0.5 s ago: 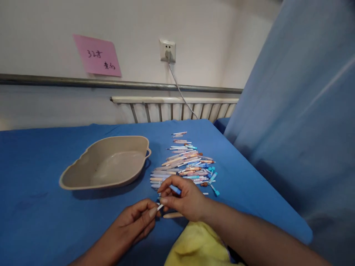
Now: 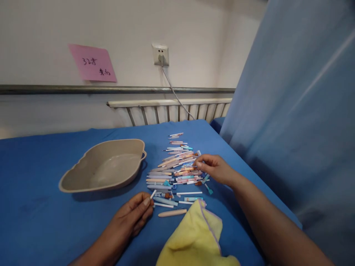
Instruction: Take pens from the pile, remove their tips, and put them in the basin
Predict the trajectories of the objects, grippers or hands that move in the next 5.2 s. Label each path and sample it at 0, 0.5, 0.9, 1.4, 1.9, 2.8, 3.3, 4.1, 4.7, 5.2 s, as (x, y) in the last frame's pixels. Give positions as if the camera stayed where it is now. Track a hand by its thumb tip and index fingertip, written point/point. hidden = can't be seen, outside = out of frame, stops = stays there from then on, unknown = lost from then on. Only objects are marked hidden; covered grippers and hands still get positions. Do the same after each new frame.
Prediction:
thin white pen refill: (153, 194) (173, 180) (164, 179) (159, 186) (158, 187) (161, 188) (164, 197) hidden hidden hidden
pink and white patterned pen: hidden hidden hidden hidden hidden (183, 177) (178, 186) (166, 205) (159, 196) (149, 190)
left hand: (153, 199)/(149, 209) (175, 183)/(170, 193) (165, 182)/(163, 190) (157, 191)/(155, 201) (157, 190)/(155, 199) (161, 192)/(158, 202) (164, 199)/(162, 207) (161, 215)/(169, 196) (153, 193)/(152, 191) (145, 185)/(143, 185)
right hand: (195, 164)/(195, 168) (201, 188)/(196, 190) (198, 195)/(194, 199) (202, 175)/(200, 176) (191, 188)/(190, 187) (192, 182)/(189, 182) (184, 178)/(187, 184) (178, 199)/(180, 201) (170, 200)/(173, 205) (161, 191)/(162, 204)

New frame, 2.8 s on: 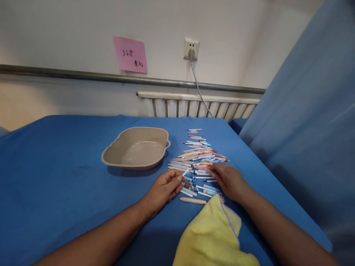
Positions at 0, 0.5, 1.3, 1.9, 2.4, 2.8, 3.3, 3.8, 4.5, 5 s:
thin white pen refill: (185, 173) (188, 180) hidden hidden hidden hidden hidden hidden hidden hidden
pink and white patterned pen: (203, 168) (201, 173) (189, 188) (184, 178) (177, 172) (181, 177) (185, 181) (186, 183) (196, 179) (197, 182)
left hand: (186, 176)/(182, 184) (189, 182)/(185, 190) (185, 195)/(192, 181) (181, 175)/(179, 173) (174, 166)/(171, 166) (178, 169)/(176, 171) (181, 172)/(175, 182) (182, 178)/(175, 185) (189, 187)/(181, 189) (191, 186)/(185, 196)
right hand: (212, 174)/(208, 173) (208, 167)/(210, 174) (200, 185)/(200, 188) (195, 184)/(195, 189) (187, 175)/(186, 186) (189, 178)/(188, 189) (192, 182)/(193, 190) (193, 183)/(192, 189) (197, 176)/(200, 178) (194, 182)/(200, 182)

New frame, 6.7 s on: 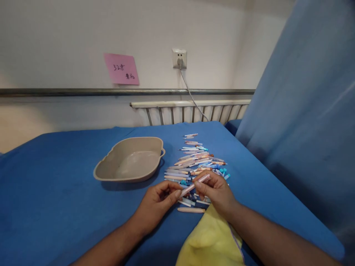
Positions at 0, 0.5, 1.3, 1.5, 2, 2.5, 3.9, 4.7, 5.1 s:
pink and white patterned pen: (194, 186) (195, 181) (195, 181) (195, 182) (194, 184) (189, 181) (187, 182) (189, 193) (192, 195)
left hand: (184, 192)/(184, 193) (173, 180)/(178, 197) (183, 192)/(177, 195) (183, 192)/(180, 192) (184, 194)/(183, 196) (180, 191)/(176, 190) (177, 189)/(176, 191) (186, 201)/(190, 204) (189, 201)/(188, 216)
right hand: (196, 183)/(197, 184) (201, 176)/(201, 179) (198, 177)/(198, 176) (197, 180)/(197, 180) (197, 182)/(196, 181) (203, 173)/(198, 174) (201, 173)/(200, 179) (194, 186)/(195, 193) (192, 195)/(192, 193)

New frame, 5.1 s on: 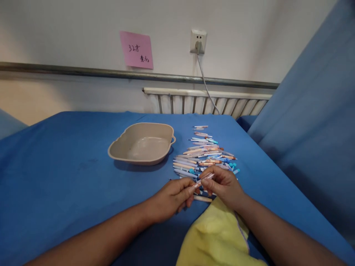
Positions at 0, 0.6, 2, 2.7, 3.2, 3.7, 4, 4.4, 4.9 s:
pink and white patterned pen: (200, 183) (191, 176) (198, 168) (184, 162) (173, 155) (161, 148) (153, 143) stops
yellow cloth: (215, 235) (215, 235) (215, 235) (215, 235) (215, 235) (215, 235) (243, 229) (272, 244) (243, 239)
left hand: (197, 187)/(194, 202) (190, 181)/(190, 181) (180, 166)/(183, 171) (176, 171)/(179, 172) unknown
right hand: (201, 182)/(201, 181) (204, 177)/(201, 171) (215, 160)/(213, 166) (212, 168)/(204, 167) (216, 157)/(211, 163) (229, 148)/(227, 152) (228, 149)/(226, 152) (231, 146)/(229, 149) (213, 173)/(213, 175)

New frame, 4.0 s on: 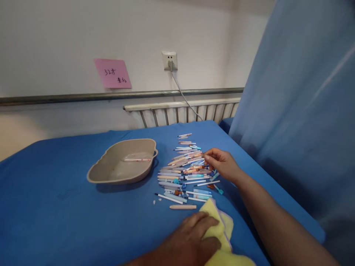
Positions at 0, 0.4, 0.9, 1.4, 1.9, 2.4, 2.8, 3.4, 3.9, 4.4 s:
yellow cloth: (221, 233) (252, 241) (224, 245) stops
pale lavender pen barrel: hidden hidden hidden hidden hidden (164, 179) (160, 179) (165, 177) (158, 177) (188, 204)
white pen refill with dark tip: hidden hidden hidden hidden hidden hidden hidden (185, 156) (199, 157) (196, 158)
left hand: outside/(226, 252) outside/(253, 245) (175, 202)/(181, 201) (170, 190)/(174, 185) (167, 187)/(169, 185) (163, 181)/(168, 178) (160, 178)/(166, 179) (163, 181)/(166, 179) (160, 183)/(162, 183) (186, 206)/(192, 208)
right hand: (204, 157)/(204, 159) (207, 153)/(207, 156) (196, 182)/(196, 184) (196, 186)/(197, 187) (182, 175)/(185, 180) (191, 196)/(191, 195) (191, 194)/(192, 196) (184, 164)/(186, 166) (191, 161)/(192, 166) (189, 163)/(191, 167)

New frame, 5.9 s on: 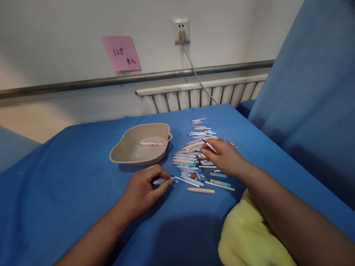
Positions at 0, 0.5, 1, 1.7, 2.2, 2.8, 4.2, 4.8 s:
pale lavender pen barrel: (160, 181) (171, 178) (199, 184) (206, 184) (201, 179) (173, 163) (163, 156) (166, 157)
white pen refill with dark tip: (210, 146) (209, 146) (208, 145) (207, 147) (205, 147) (203, 153) (189, 152) (186, 158)
left hand: (175, 183)/(173, 182) (181, 182)/(178, 187) (200, 186)/(202, 188) (209, 194)/(207, 189) (208, 184)/(205, 185) (189, 160)/(188, 173) (179, 153)/(180, 158) (182, 155)/(182, 159)
right hand: (203, 151)/(207, 156) (203, 151)/(206, 156) (202, 149)/(206, 155) (201, 150)/(204, 155) (199, 151)/(204, 156) (190, 162)/(189, 161) (193, 156)/(193, 168) (191, 161)/(196, 172)

